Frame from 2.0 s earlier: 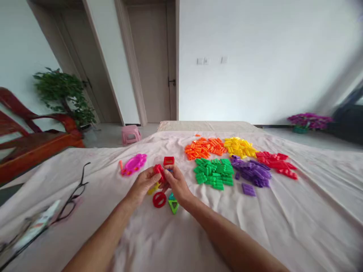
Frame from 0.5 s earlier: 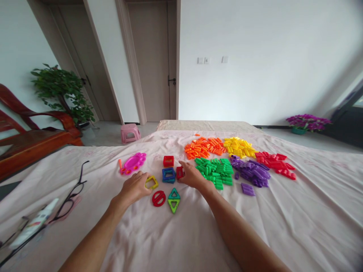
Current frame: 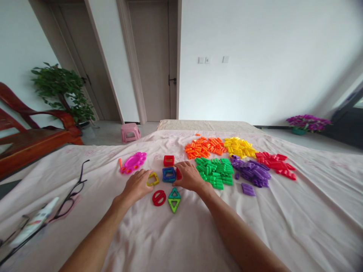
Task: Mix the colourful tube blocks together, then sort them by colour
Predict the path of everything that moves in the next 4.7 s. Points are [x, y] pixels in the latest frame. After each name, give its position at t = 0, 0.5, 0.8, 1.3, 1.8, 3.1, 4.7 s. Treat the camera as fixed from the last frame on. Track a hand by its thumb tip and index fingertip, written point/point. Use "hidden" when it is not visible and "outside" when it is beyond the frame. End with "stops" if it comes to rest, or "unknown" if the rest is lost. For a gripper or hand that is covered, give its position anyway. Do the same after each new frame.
yellow magnetic tile: [153, 179] [153, 179] [153, 179] [152, 179] [163, 149] [170, 153] [170, 153]
red round magnetic tile pair: [159, 198] [159, 198] [159, 198] [159, 198] [159, 198] [161, 194] [162, 190]
left hand: [151, 185]/[154, 174] [164, 183]/[165, 174] [163, 182]/[166, 174] [151, 186]/[150, 178] [166, 154]/[164, 148] [161, 199]/[162, 192] [158, 190]/[160, 189]
right hand: [174, 186]/[173, 167] [172, 186]/[173, 169] [173, 185]/[173, 170] [185, 174]/[179, 163] [187, 173]/[182, 160] [188, 171]/[182, 160] [173, 188]/[167, 189]

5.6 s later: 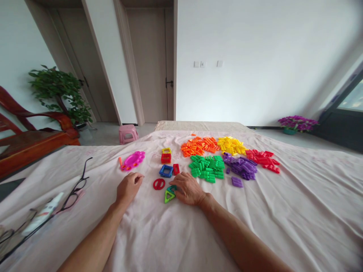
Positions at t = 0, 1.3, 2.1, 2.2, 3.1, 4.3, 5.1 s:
lime green triangle tile: [168, 196] [165, 186] [167, 188] [168, 188] [173, 184] hidden hidden
teal triangle tiles: [172, 189] [177, 179] [185, 186] [185, 186] [185, 186] [178, 189] hidden
left hand: [141, 177]/[143, 178] [166, 188]/[167, 185] [170, 191]/[163, 192] [171, 192]/[164, 192] [158, 194]/[159, 196] [163, 200]/[164, 193] [166, 200]/[167, 195]
right hand: [177, 192]/[169, 185] [178, 181]/[176, 178] [171, 191]/[169, 184] [170, 191]/[167, 187] [174, 186]/[174, 185] [174, 197]/[167, 189] [176, 190]/[171, 185]

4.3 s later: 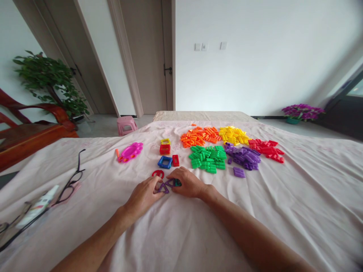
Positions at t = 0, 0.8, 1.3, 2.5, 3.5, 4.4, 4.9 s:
teal triangle tiles: [176, 183] hidden hidden [168, 179] [166, 182] [167, 175] [166, 175]
left hand: [162, 192]/[163, 185] [165, 192]/[166, 187] [164, 189]/[165, 182] [167, 179]/[171, 175] [164, 181]/[168, 173] [166, 175]/[166, 174] [166, 176]/[166, 175]
right hand: [173, 188]/[166, 181] [175, 182]/[170, 176] [175, 182]/[167, 182] [164, 191]/[164, 174] [163, 192]/[168, 181] [166, 180]/[166, 170] [167, 180]/[164, 167]

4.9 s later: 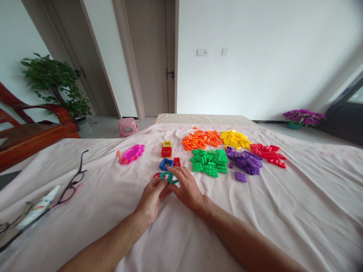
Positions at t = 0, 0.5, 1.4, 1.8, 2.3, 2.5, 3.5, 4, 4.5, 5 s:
teal triangle tiles: [169, 178] [180, 173] [180, 175] [180, 175] [179, 176] [179, 176] [180, 176] [176, 176] [169, 176] [172, 183]
right hand: [169, 183]/[167, 170] [179, 177]/[177, 163] [179, 180]/[176, 170] [179, 179]/[176, 170] [181, 170]/[178, 168] [181, 170]/[178, 169] [179, 180]/[177, 170] [173, 181]/[172, 170] [172, 178]/[170, 173] [169, 182]/[166, 179]

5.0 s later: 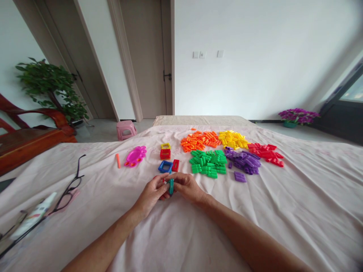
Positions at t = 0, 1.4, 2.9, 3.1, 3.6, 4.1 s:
teal triangle tiles: [171, 186] [177, 178] stops
purple triangle tile: hidden [167, 194] [155, 179] [145, 171] stops
left hand: [170, 183]/[170, 175] [166, 195]/[164, 193] [156, 180]/[155, 175] [148, 172]/[146, 168] [143, 177]/[145, 171] [159, 183]/[155, 182]
right hand: [169, 185]/[165, 181] [172, 189]/[168, 190] [177, 184]/[176, 175] stops

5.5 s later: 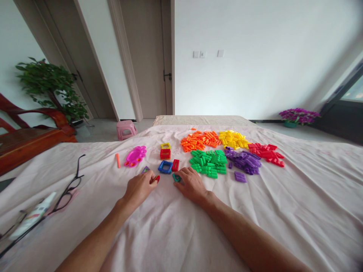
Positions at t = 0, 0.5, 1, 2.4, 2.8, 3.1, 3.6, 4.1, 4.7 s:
red round magnetic tile pair: [156, 179] [167, 182] [168, 183] [159, 184] stops
teal triangle tiles: [177, 178] hidden hidden [178, 152] [177, 156] [177, 156] [177, 156] hidden hidden
left hand: [156, 180]/[155, 182] [171, 181]/[168, 180] unknown
right hand: [176, 184]/[174, 175] [165, 193]/[166, 171] [165, 192]/[166, 174] [181, 156]/[177, 146] [178, 149]/[172, 147] [170, 148]/[166, 147] [171, 145]/[170, 144] [165, 158]/[167, 155] [171, 155]/[168, 156]

